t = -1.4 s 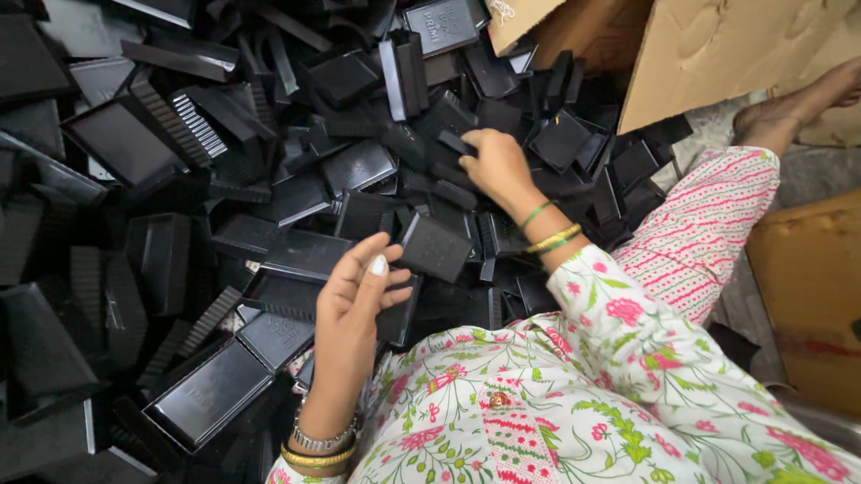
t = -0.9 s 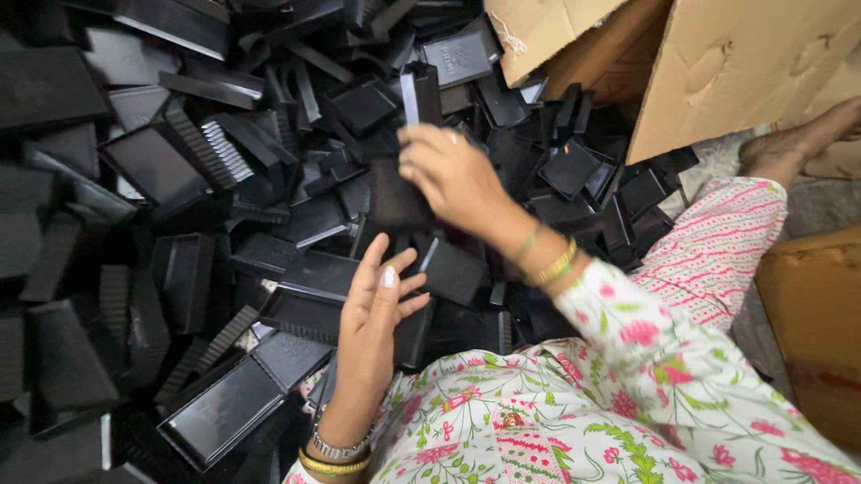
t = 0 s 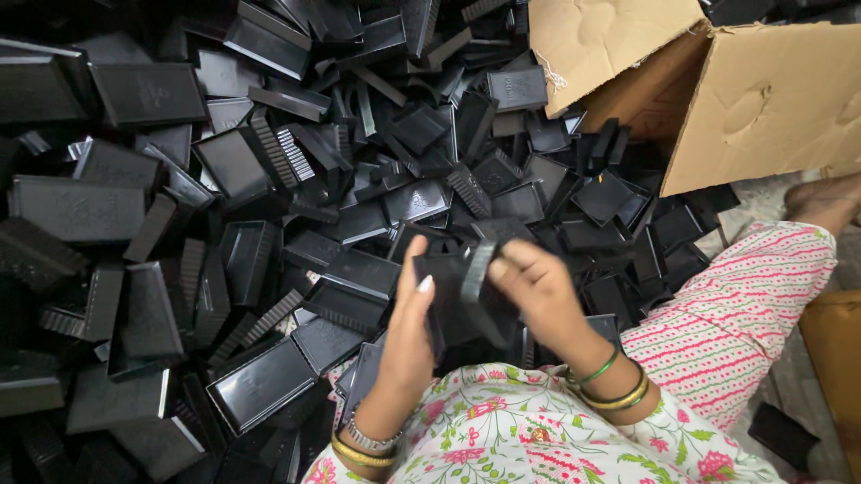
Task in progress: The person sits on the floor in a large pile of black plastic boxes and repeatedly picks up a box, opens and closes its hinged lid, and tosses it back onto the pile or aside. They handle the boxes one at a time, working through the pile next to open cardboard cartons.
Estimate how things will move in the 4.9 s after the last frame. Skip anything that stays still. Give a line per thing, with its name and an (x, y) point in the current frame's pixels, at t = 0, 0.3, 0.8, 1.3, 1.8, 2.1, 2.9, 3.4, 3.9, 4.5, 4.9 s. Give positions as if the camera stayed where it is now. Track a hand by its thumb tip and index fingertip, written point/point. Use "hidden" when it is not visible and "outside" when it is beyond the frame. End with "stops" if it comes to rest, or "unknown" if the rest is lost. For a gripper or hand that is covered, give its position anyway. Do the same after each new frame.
black plastic box half: (444, 298) (455, 298) (449, 291) (644, 40) hidden hidden hidden hidden hidden hidden hidden
black ribbed plastic box lid: (487, 276) (479, 270) (460, 285) (646, 39) hidden hidden hidden hidden hidden hidden hidden
black plastic box: hidden hidden hidden hidden hidden hidden hidden (446, 283) (489, 328) (464, 296) (473, 290)
black plastic box half: hidden hidden hidden (419, 130) (407, 144) (454, 177) hidden hidden hidden hidden hidden
left hand: (423, 287)/(424, 244) (453, 297)/(431, 245) (449, 292)/(425, 244) (406, 279)/(404, 251) (407, 286)/(410, 262) (412, 286)/(418, 264) (416, 292)/(425, 271) (411, 280)/(406, 247) (466, 312)/(474, 269) (460, 296)/(435, 245) (444, 283)/(448, 263)
right hand: (490, 271)/(490, 277) (481, 302)/(479, 267) (463, 334)/(465, 263) (670, 90)/(633, 72) (409, 177)/(419, 145) (446, 217)/(476, 199) (380, 142)/(397, 136) (470, 329)/(486, 326) (506, 305)/(490, 243) (477, 349)/(470, 273) (502, 293)/(489, 284)

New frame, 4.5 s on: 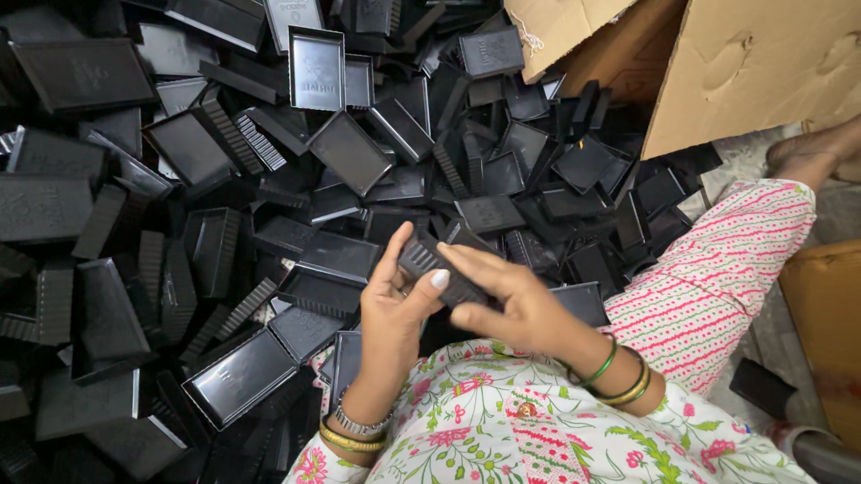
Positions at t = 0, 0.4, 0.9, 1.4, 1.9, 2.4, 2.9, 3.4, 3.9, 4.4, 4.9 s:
black plastic box half: (401, 130) (401, 130) (401, 130) (400, 233) (384, 273) (405, 269) (413, 272) (427, 273) (611, 18) hidden hidden
black ribbed plastic box lid: hidden hidden hidden hidden hidden (470, 187) (426, 259) (427, 268) (615, 19) hidden hidden
left hand: (437, 274)/(410, 223) (422, 261)/(426, 240) (385, 265)/(391, 241) (414, 276)/(363, 236) (345, 269)/(355, 229) (410, 268)/(376, 225) (431, 283)/(382, 225) (433, 286)/(382, 229) (386, 257)/(393, 231) (392, 263)/(407, 247) (325, 269)/(355, 246)
right hand: (456, 325)/(445, 249) (480, 268)/(468, 260) (421, 134)/(428, 108) (442, 260)/(418, 223) (446, 185)/(445, 156) (498, 190)/(503, 147) (460, 292)/(435, 244) (445, 321)/(436, 251) (624, 70)/(595, 31) (453, 131)/(454, 121) (387, 273)/(377, 279)

